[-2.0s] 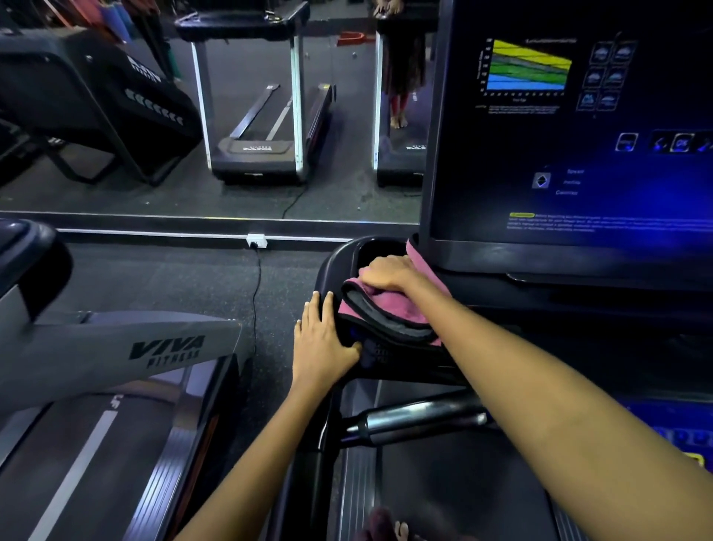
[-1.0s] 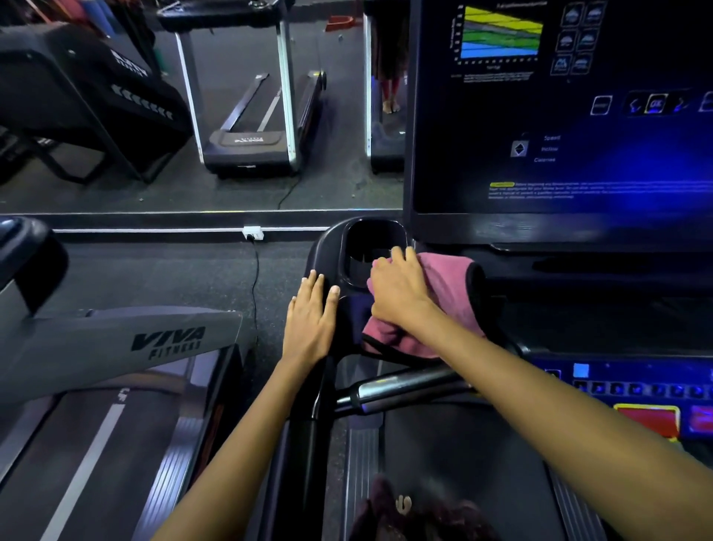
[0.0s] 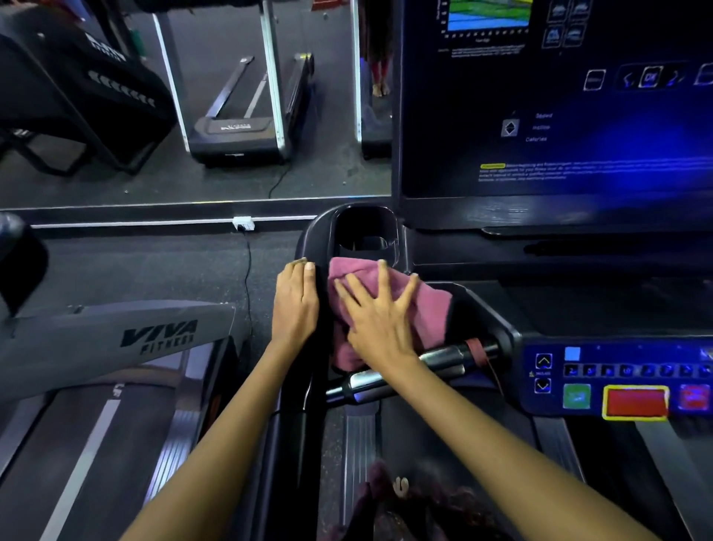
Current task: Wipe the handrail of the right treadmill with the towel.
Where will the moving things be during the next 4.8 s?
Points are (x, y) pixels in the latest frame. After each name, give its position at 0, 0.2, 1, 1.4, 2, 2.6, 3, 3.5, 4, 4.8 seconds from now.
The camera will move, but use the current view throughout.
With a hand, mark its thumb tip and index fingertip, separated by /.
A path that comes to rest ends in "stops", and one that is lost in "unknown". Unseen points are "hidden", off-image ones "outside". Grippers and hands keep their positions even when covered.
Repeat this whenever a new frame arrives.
pink towel with black trim: (387, 310) (402, 314) (371, 314) (413, 327) (406, 317) (387, 316) (387, 314) (417, 322) (414, 363) (375, 337)
left hand: (306, 266)/(316, 270) (309, 269)/(317, 272) (316, 267)/(322, 271) (317, 267)/(321, 270) (317, 283)/(318, 263) (318, 287)/(314, 259) stops
right hand: (364, 338)/(348, 293) (386, 316)/(370, 273) (338, 319)/(331, 306) (413, 314)/(411, 289) (390, 310)/(371, 304) (375, 322)/(355, 313) (362, 314)/(334, 306) (417, 301)/(400, 280) (445, 304)/(434, 301) (345, 287)/(342, 282)

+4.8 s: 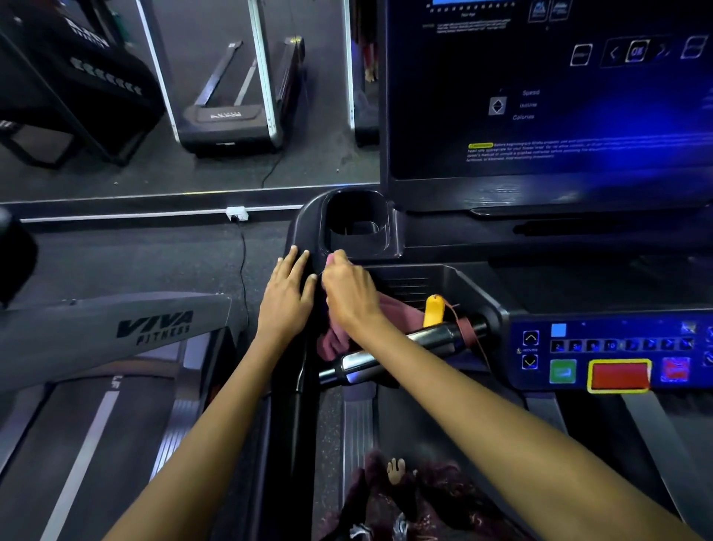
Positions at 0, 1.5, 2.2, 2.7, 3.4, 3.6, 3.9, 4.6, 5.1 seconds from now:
pink towel with black trim: (365, 320) (383, 284) (415, 326) (626, 513) outside outside outside outside outside
left hand: (312, 273)/(304, 248) (344, 242)/(348, 259) (401, 282)/(409, 278) (637, 410)/(569, 417) outside outside outside outside outside
right hand: (334, 271)/(331, 267) (348, 282)/(345, 246) (422, 314)/(442, 297) (686, 457)/(667, 441) outside outside outside outside outside

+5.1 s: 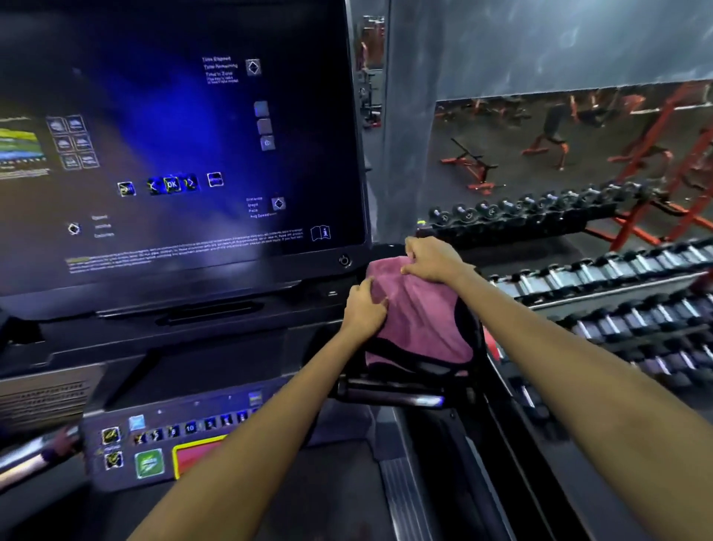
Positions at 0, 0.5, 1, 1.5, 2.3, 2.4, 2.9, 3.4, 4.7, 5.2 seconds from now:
pink towel with black trim: (420, 316) (420, 306) (417, 285) (437, 290) (436, 299) (439, 296) (432, 293) (427, 298) (414, 280) (410, 274)
left hand: (389, 301)/(375, 281) (388, 307)/(371, 282) (387, 318)/(372, 278) (390, 341)/(365, 293) (387, 343)/(362, 311) (384, 352)/(353, 341) (379, 365)/(352, 374) (379, 392)/(355, 365) (380, 375)/(365, 354) (379, 377)/(364, 357)
right hand: (404, 268)/(411, 258) (366, 283)/(389, 272) (378, 260)/(381, 248) (397, 287)/(381, 265) (386, 300)/(378, 279) (390, 286)/(384, 266) (380, 277)/(380, 262) (371, 286)/(374, 274) (367, 268)/(366, 254) (364, 263)/(363, 250)

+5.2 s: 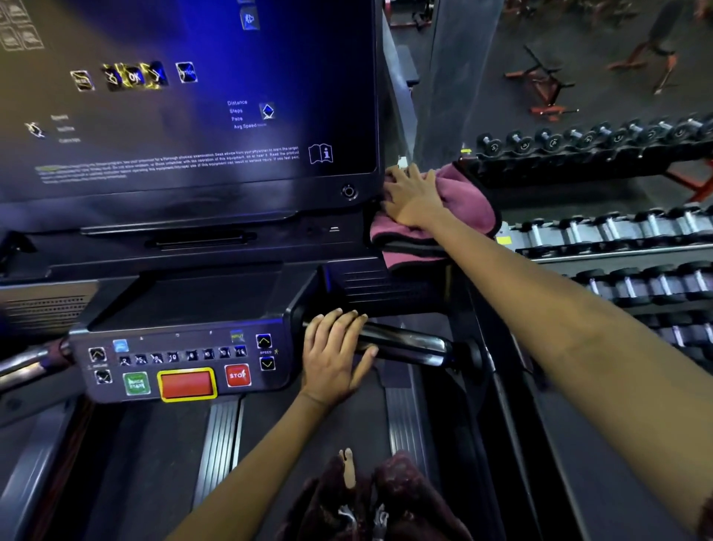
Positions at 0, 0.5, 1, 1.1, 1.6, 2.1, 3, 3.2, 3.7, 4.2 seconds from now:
pink towel with black trim: (432, 218) (426, 216) (455, 213) (454, 210) (474, 230) (504, 295) (484, 246) (500, 288) (441, 260) (426, 259)
right hand: (378, 199)/(380, 183) (375, 192)/(383, 174) (407, 195)/(402, 178) (403, 189)/(400, 172) (435, 196)/(436, 176) (456, 254)/(457, 231) (447, 210)/(453, 189) (459, 256)/(460, 233) (408, 301)/(373, 264) (386, 272)/(354, 262)

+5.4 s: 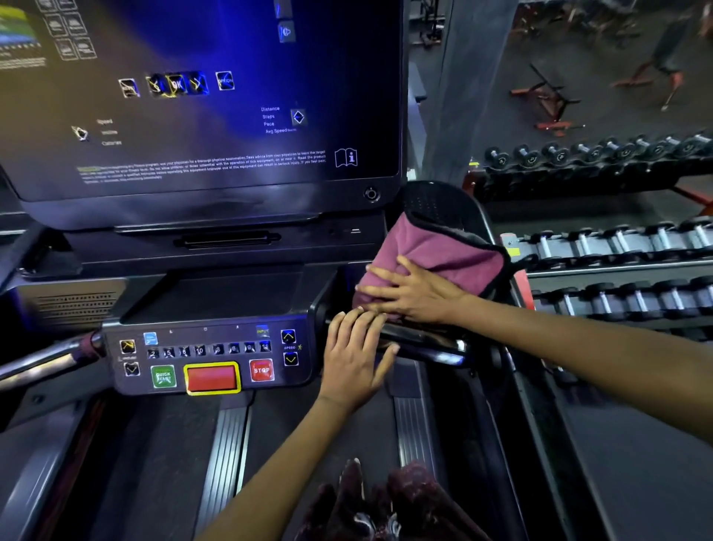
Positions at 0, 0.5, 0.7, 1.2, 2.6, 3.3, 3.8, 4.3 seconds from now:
pink towel with black trim: (432, 263) (435, 264) (453, 261) (465, 263) (511, 276) (509, 285) (497, 267) (476, 209)
right hand: (418, 314)/(380, 305) (426, 308)/(398, 308) (438, 285)/(408, 288) (453, 302)/(430, 309) (470, 305)/(462, 303) (482, 257)/(477, 236) (473, 231)/(470, 215) (453, 179)/(446, 170)

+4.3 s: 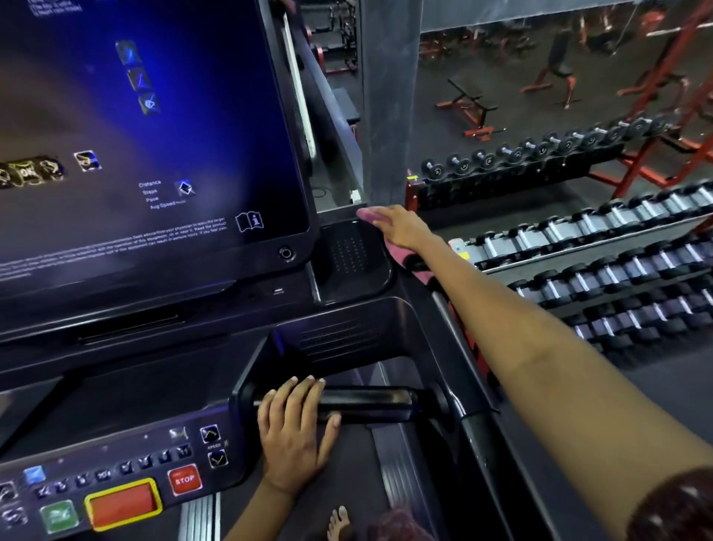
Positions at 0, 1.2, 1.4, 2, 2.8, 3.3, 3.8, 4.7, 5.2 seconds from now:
pink towel with black trim: (401, 245) (443, 320) (448, 332) (468, 370) (431, 438) (368, 437) (340, 435) (379, 444) (382, 455)
left hand: (334, 399)/(319, 373) (331, 404)/(313, 379) (329, 403)/(312, 378) (328, 406)/(311, 382) (318, 424)/(309, 366) (277, 440)/(274, 372) (238, 429)/(248, 371) (276, 434)/(275, 372) (299, 447)/(278, 375)
right hand: (373, 220)/(366, 211) (414, 295)/(406, 275) (419, 304)/(410, 284) (438, 340)/(425, 320) (346, 407)/(345, 380) (287, 417)/(298, 382) (264, 407)/(283, 382) (334, 418)/(349, 384) (349, 405)/(372, 381)

